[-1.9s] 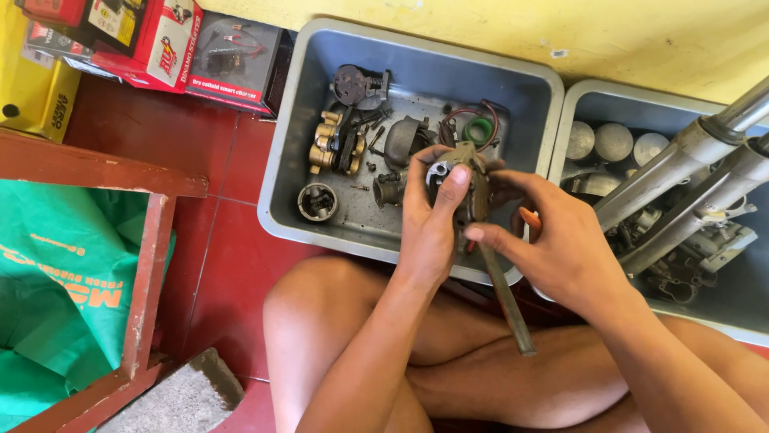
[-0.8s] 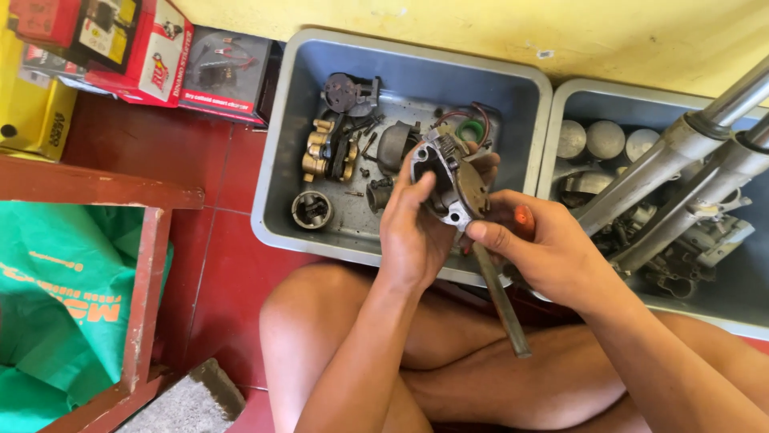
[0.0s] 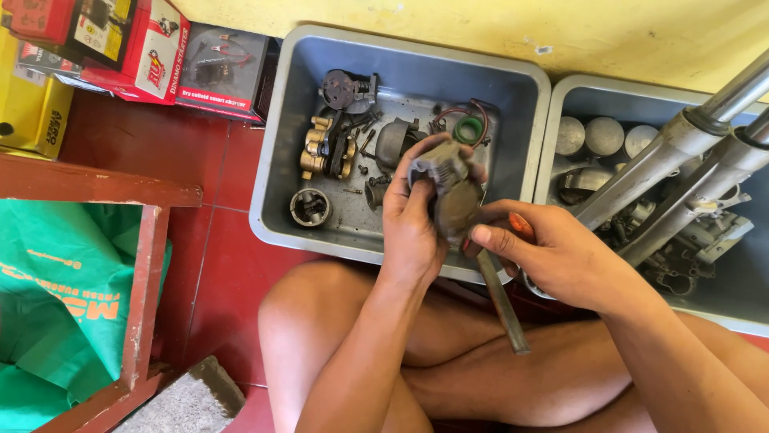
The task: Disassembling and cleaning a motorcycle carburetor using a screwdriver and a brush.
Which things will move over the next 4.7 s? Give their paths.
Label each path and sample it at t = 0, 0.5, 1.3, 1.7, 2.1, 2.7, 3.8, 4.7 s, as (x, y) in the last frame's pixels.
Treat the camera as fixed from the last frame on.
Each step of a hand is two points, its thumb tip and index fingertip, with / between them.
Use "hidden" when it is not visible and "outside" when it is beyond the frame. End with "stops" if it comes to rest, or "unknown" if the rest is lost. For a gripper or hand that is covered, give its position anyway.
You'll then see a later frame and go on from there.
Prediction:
domed metal carburetor cover: (448, 188) (463, 184) (458, 191) (461, 190) (455, 182) (465, 184) stops
orange-handled paintbrush: (518, 225) (524, 209) (497, 228) (502, 222) (522, 213) (516, 217) (509, 221) (503, 219)
left hand: (432, 166)/(441, 129) (445, 181)/(458, 138) (429, 157)/(460, 148) (435, 156)/(462, 147) (442, 176)/(450, 132) (447, 187)/(464, 143) (433, 164)/(463, 150) (427, 160)/(451, 145)
right hand: (481, 228)/(473, 228) (479, 213)/(481, 203) (457, 240)/(488, 193) (457, 243)/(488, 193) (481, 221)/(499, 193) (467, 235)/(487, 191) (458, 240)/(485, 200) (452, 226)/(481, 202)

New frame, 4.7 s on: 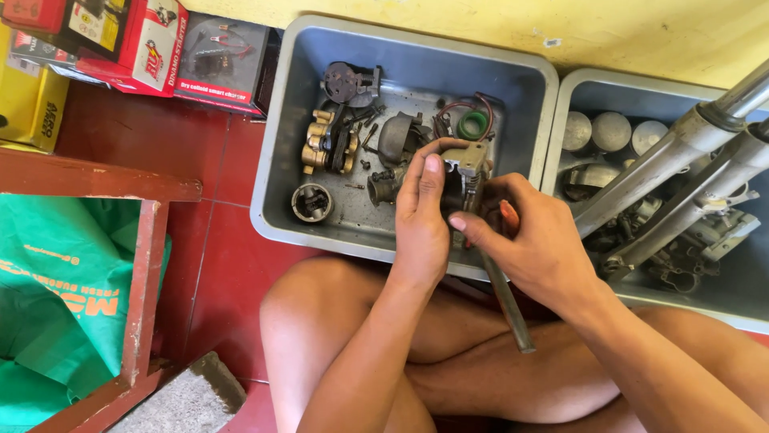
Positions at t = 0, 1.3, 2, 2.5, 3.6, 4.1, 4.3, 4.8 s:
domed metal carburetor cover: (465, 183) (462, 183) (461, 184) (462, 185) (473, 168) (463, 204) stops
orange-handled paintbrush: (507, 215) (500, 223) (512, 208) (502, 220) (524, 225) (492, 241) (485, 237) (485, 236)
left hand: (431, 155)/(456, 140) (426, 156)/(455, 142) (425, 157)/(449, 143) (423, 155)/(449, 143) (476, 175)/(468, 126) (448, 167)/(467, 161) (436, 166)/(455, 158) (440, 169)/(461, 164)
right hand: (455, 222)/(484, 198) (454, 220)/(485, 190) (464, 218)/(478, 200) (456, 221)/(486, 195) (475, 223)/(486, 161) (456, 257)/(458, 202) (454, 250)/(455, 197) (454, 250)/(456, 199)

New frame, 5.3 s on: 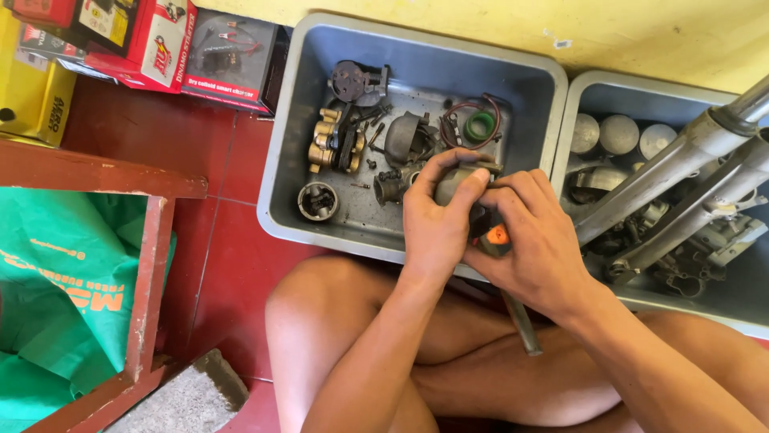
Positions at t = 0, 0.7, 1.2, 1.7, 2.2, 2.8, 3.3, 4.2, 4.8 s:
domed metal carburetor cover: (466, 195) (444, 191) (474, 208) (501, 185) (491, 209) (472, 203) (451, 208) (458, 206) (464, 193)
orange-handled paintbrush: (496, 236) (557, 234) (547, 216) (582, 207) outside (630, 254) (605, 252) (509, 319) (595, 217)
left hand: (478, 182)/(478, 163) (410, 162)/(430, 138) (449, 164)/(482, 139) (557, 246)/(503, 143) (437, 155)/(500, 150) (420, 147)/(471, 141) (401, 140)/(455, 156) (428, 151)/(475, 152) (411, 155)/(454, 149)
right hand: (463, 242)/(478, 203) (489, 223)/(508, 179) (503, 210)/(491, 220) (544, 192)/(528, 201) outside/(748, 217) (593, 258)/(605, 231) (573, 252)/(580, 229) (489, 336)/(464, 300) (576, 220)/(588, 191)

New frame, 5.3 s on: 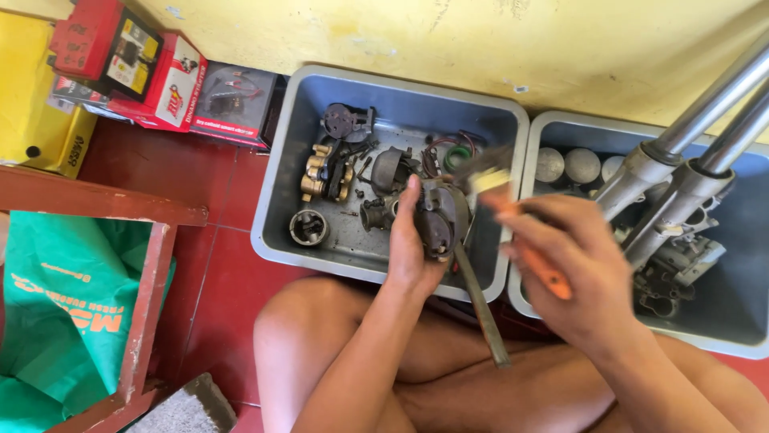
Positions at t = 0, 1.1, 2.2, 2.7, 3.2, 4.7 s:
domed metal carburetor cover: (441, 218) (439, 215) (439, 220) (447, 227) (464, 235) (433, 211)
orange-handled paintbrush: (517, 229) (494, 275) (525, 269) (564, 243) (584, 230) (513, 255)
left hand: (409, 183)/(440, 181) (396, 183)/(439, 190) (410, 192)/(433, 207) (421, 199)/(443, 215) (445, 209)/(468, 220) (399, 184)/(423, 203)
right hand: (508, 250)/(506, 218) (477, 288)/(465, 266) (496, 289)/(494, 265) (547, 262)/(530, 246) (568, 246)/(563, 232) (497, 294)/(475, 279)

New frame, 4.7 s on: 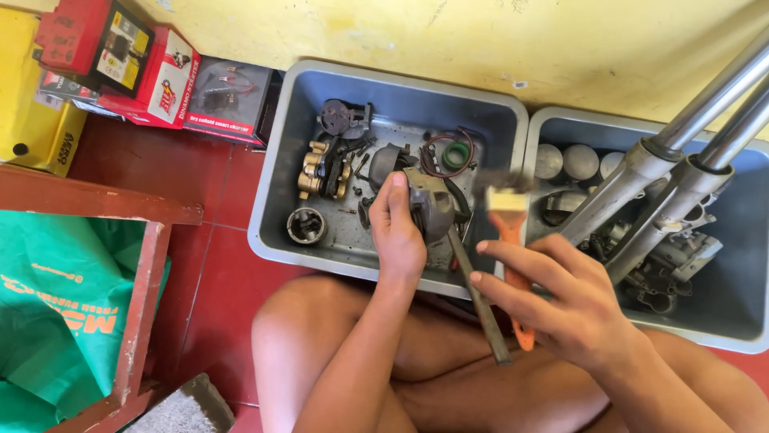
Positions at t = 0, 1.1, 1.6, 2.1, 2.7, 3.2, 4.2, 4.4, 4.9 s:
domed metal carburetor cover: (431, 208) (452, 223) (447, 213) (436, 207) (524, 229) (661, 280) hidden hidden hidden
orange-handled paintbrush: (512, 253) (515, 254) (553, 284) (498, 263) (685, 304) outside (590, 252) (555, 212) (512, 176)
metal carburetor body: (367, 213) (367, 213) (367, 213) (367, 213) (367, 213) (367, 213) (367, 213) (367, 213) (389, 192)
left hand: (396, 181)/(421, 200) (433, 194)/(444, 216) (417, 187)/(443, 198) (401, 175)/(446, 172) (460, 209)/(519, 192) (525, 432)/(529, 327) (472, 319)/(497, 286) (450, 313)/(483, 282) (390, 212)/(381, 181)
right hand: (496, 292)/(473, 277) (506, 292)/(519, 304) (566, 266)/(548, 298) (483, 284)/(483, 284) (522, 270)/(536, 197) (672, 323)/(659, 258) (615, 200)/(566, 225) (560, 191)/(550, 199) (496, 176)/(494, 171)

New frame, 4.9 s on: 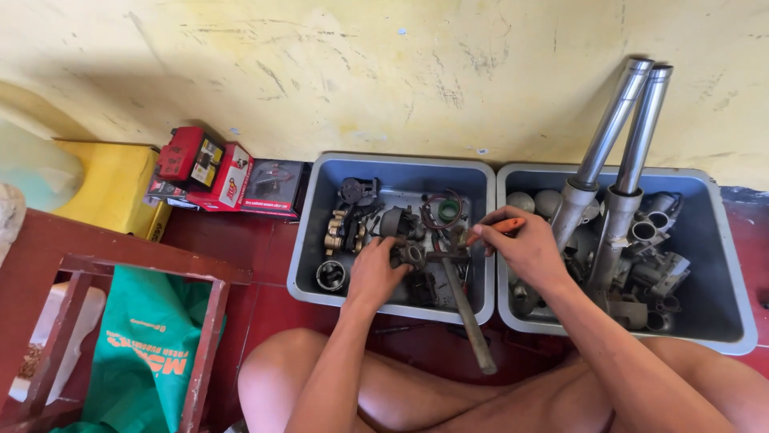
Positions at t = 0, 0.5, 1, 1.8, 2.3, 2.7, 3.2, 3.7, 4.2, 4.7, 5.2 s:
orange-handled paintbrush: (490, 232) (478, 226) (466, 254) (491, 270) (480, 257) (556, 255) (524, 295) (510, 318) (522, 308) (444, 314) (454, 310)
metal carburetor body: (406, 255) (389, 242) (401, 271) (437, 265) (433, 269) (447, 287) (433, 309) (438, 310) (442, 297) (431, 283) (438, 279)
left hand: (408, 270)/(400, 247) (386, 247)/(380, 231) (415, 274)/(399, 250) (457, 287)/(431, 243) (453, 289)/(428, 252) (457, 314)/(444, 268) (406, 273)/(435, 277) (403, 282)/(428, 276) (405, 278)/(427, 270) (406, 274)/(433, 270) (412, 276)/(434, 270)
right hand: (478, 233)/(478, 229) (476, 224)/(480, 213) (462, 254)/(462, 249) (490, 277)/(490, 263) (484, 279)/(476, 262) (566, 250)/(568, 232) (538, 295)/(538, 287) (514, 304)/(506, 312) (538, 288)/(531, 294) (468, 341)/(444, 340) (479, 338)/(463, 338)

